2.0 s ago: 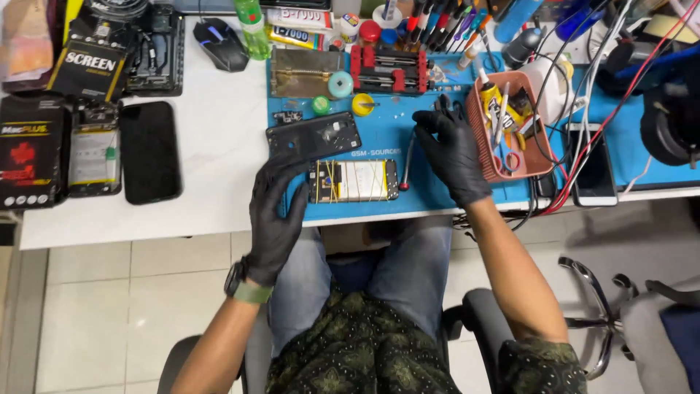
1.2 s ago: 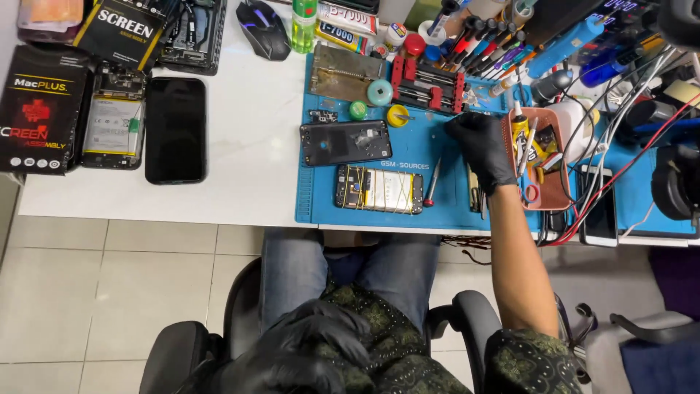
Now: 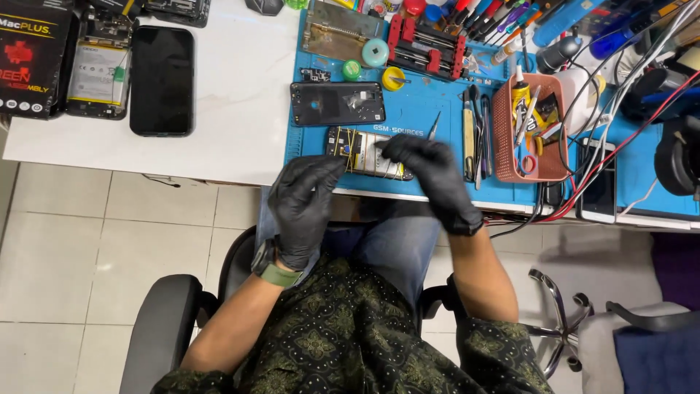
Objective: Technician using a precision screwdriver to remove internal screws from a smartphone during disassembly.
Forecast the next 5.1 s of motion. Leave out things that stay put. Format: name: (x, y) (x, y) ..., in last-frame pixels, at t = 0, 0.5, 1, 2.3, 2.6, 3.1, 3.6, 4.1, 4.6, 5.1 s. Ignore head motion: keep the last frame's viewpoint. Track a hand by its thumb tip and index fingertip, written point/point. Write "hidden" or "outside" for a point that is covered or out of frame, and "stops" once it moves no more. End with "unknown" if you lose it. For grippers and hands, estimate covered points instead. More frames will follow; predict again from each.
opened smartphone with exposed battery: (370, 153) (370, 153) (370, 153) (370, 153) (370, 153) (370, 153) (370, 153) (362, 158) (329, 138) (353, 90)
precision screwdriver with red cap: (432, 131) (432, 131) (432, 131) hidden hidden (444, 133) (451, 131) (424, 125) (424, 125) (462, 148)
left hand: (342, 168)/(340, 162) (330, 169)/(327, 162) (341, 195)/(340, 190) (247, 193)/(253, 199) (268, 217)/(270, 214) (318, 194)/(321, 185) (337, 175)/(314, 114) (329, 182)/(303, 128) (345, 121)/(339, 124) (320, 63)/(382, 59)
right hand: (389, 144)/(383, 143) (388, 129)/(395, 124) (335, 197)/(332, 189) (416, 141)/(423, 116) (422, 163)/(420, 149) (447, 157)/(449, 133) (466, 154)/(462, 144) (364, 188)/(375, 131) (365, 159)/(364, 130) (452, 151)/(449, 134)

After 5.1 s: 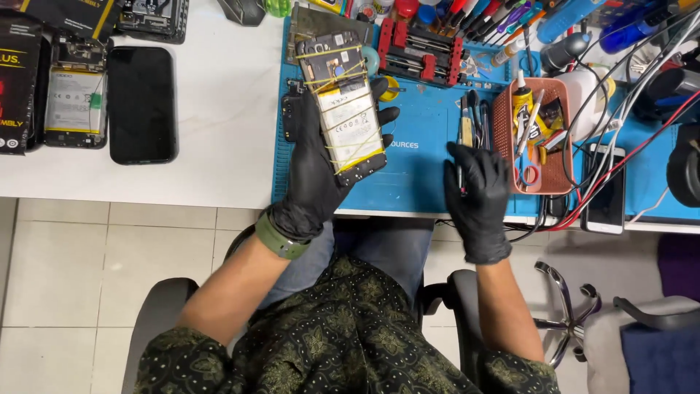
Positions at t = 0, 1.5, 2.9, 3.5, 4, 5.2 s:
opened smartphone with exposed battery: (342, 107) (148, 158) (153, 182) (237, 186) (258, 195) (225, 208)
precision screwdriver with red cap: (459, 162) (359, 182) stops
yellow rubber band: hidden (206, 123) (230, 119) stops
brown rubber band: hidden hidden (204, 82) (181, 104) stops
yellow rubber band: hidden hidden (127, 161) (191, 169) (245, 161) (222, 29)
left hand: (305, 84)/(372, 72) (75, 165)/(143, 118) (93, 194)/(149, 140) (192, 192)/(233, 176) (223, 166)/(272, 160) (172, 192)/(236, 166)
right hand: (450, 162)/(447, 146) (206, 122)/(186, 112) (230, 115)/(209, 104) (185, 180)/(191, 149) (248, 168)/(242, 164) (192, 58)/(188, 44)

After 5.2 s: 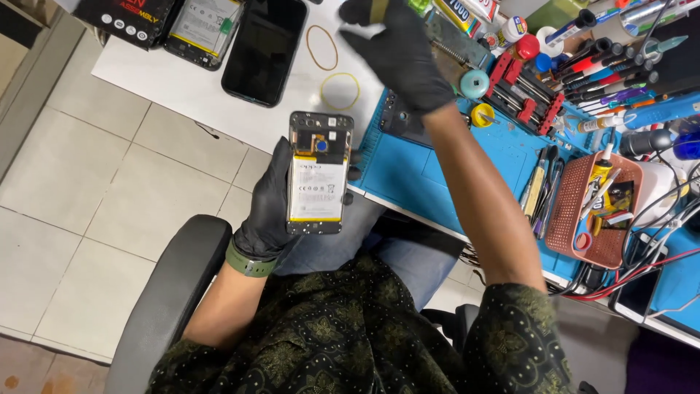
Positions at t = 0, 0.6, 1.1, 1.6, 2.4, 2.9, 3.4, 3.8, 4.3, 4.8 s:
opened smartphone with exposed battery: (318, 173) (291, 160) (287, 144) (317, 191) (398, 231) (405, 255) (400, 182) (406, 190) (399, 184) (413, 177)
yellow rubber band: (377, 11) (347, 69) (354, 86) (362, 105) stops
left hand: (285, 141)/(344, 138) (251, 132)/(310, 121) (269, 132)/(318, 123) (276, 175)/(355, 168) (387, 260)/(420, 224) (389, 279)/(417, 247) (341, 155)/(444, 174) (358, 153)/(432, 207) (350, 164)/(435, 167) (434, 188)/(436, 149)
right hand: (342, 27)/(348, 14) (353, 80)/(351, 70) (343, 100)/(330, 80) (369, 163)/(365, 123) (435, 222)/(451, 209) (452, 239)/(460, 225) (416, 269)/(427, 234) (427, 260)/(429, 245) (423, 254)/(424, 243) (409, 220)/(414, 197)

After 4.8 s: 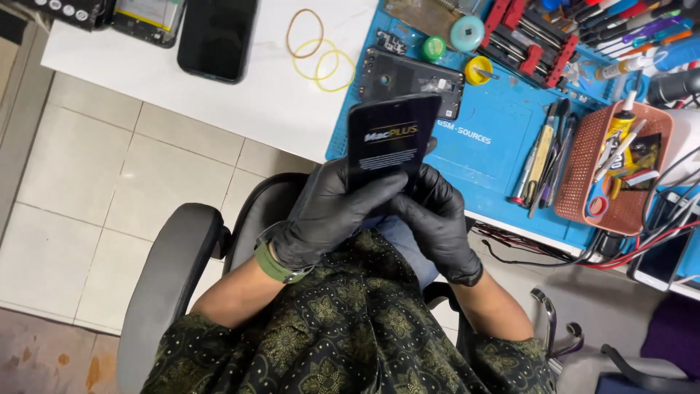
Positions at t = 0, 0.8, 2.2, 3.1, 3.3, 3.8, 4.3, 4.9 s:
opened smartphone with exposed battery: (388, 148) (396, 152) (408, 154) stops
precision screwdriver with red cap: (528, 162) (528, 162) (551, 158) (506, 92) (502, 93) (446, 132) (436, 131) (414, 127)
left hand: (403, 159)/(404, 114) (396, 178)/(399, 159) (357, 173)/(351, 134) (359, 177)/(360, 140) (357, 171)/(358, 139) (363, 175)/(362, 138) stops
right hand: (393, 195)/(398, 169) (402, 195)/(443, 139) (558, 190)/(565, 183) (522, 89)/(554, 73) (519, 92)/(547, 76) (466, 137)/(493, 124) (458, 138)/(483, 124) (433, 133)/(458, 118)

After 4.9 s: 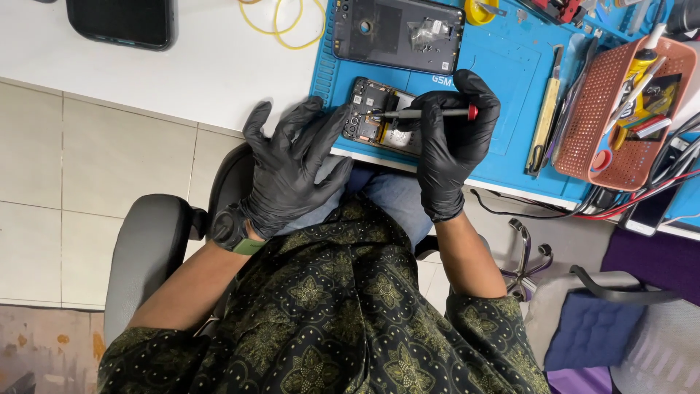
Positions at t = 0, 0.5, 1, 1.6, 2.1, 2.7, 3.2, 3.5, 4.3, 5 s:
precision screwdriver with red cap: (421, 114) (418, 117) (410, 114) (405, 111) (405, 104) (409, 102) (398, 103) (391, 94) (403, 77) (413, 75)
left hand: (348, 156)/(353, 112) (357, 159)/(377, 133) (340, 165)/(354, 145) (344, 154)/(353, 136) (346, 136)/(330, 135) (343, 144)/(336, 144) (355, 133)/(329, 128) (357, 133)/(322, 109) (354, 125)/(347, 102) (354, 129)/(343, 100)
right hand: (432, 97)/(464, 79) (426, 107)/(454, 84) (409, 105)/(431, 78) (404, 102)/(418, 73) (398, 94)/(415, 63) (402, 94)/(418, 62) (386, 101)/(385, 69) (389, 84)/(386, 55) (405, 45)/(417, 41) (408, 55)/(422, 44)

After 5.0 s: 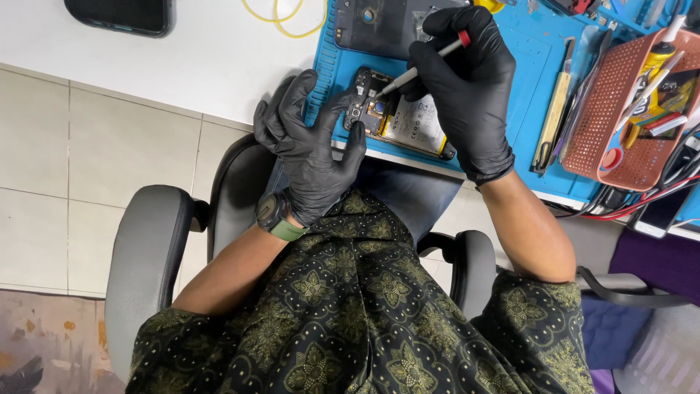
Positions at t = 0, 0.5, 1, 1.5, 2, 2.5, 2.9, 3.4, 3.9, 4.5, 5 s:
opened smartphone with exposed battery: (402, 113) (402, 113) (402, 113) (401, 113) (401, 112) (401, 113) (405, 112) (408, 111) (414, 110) (419, 113) (419, 113)
precision screwdriver with red cap: (420, 68) (419, 75) (416, 78) (412, 75) (414, 81) (403, 90) (405, 97) (407, 105) (408, 113) (520, 52) (503, 90)
left hand: (359, 124)/(348, 94) (357, 119)/(362, 103) (356, 121)/(362, 106) (360, 124)/(352, 95) (360, 124)/(347, 84) (363, 122)/(341, 78) (352, 149)/(357, 151) (364, 156)/(384, 133) (362, 163)/(380, 135) (359, 161)/(388, 130) (359, 161)/(375, 142)
right hand: (416, 46)/(430, 35) (419, 52)/(429, 38) (413, 55)/(425, 43) (412, 54)/(422, 41) (417, 58)/(424, 48) (379, 84)/(394, 46) (376, 78)/(384, 60) (388, 90)/(371, 45) (390, 119)/(392, 64) (535, 37)/(582, 12) (522, 72)/(571, 52)

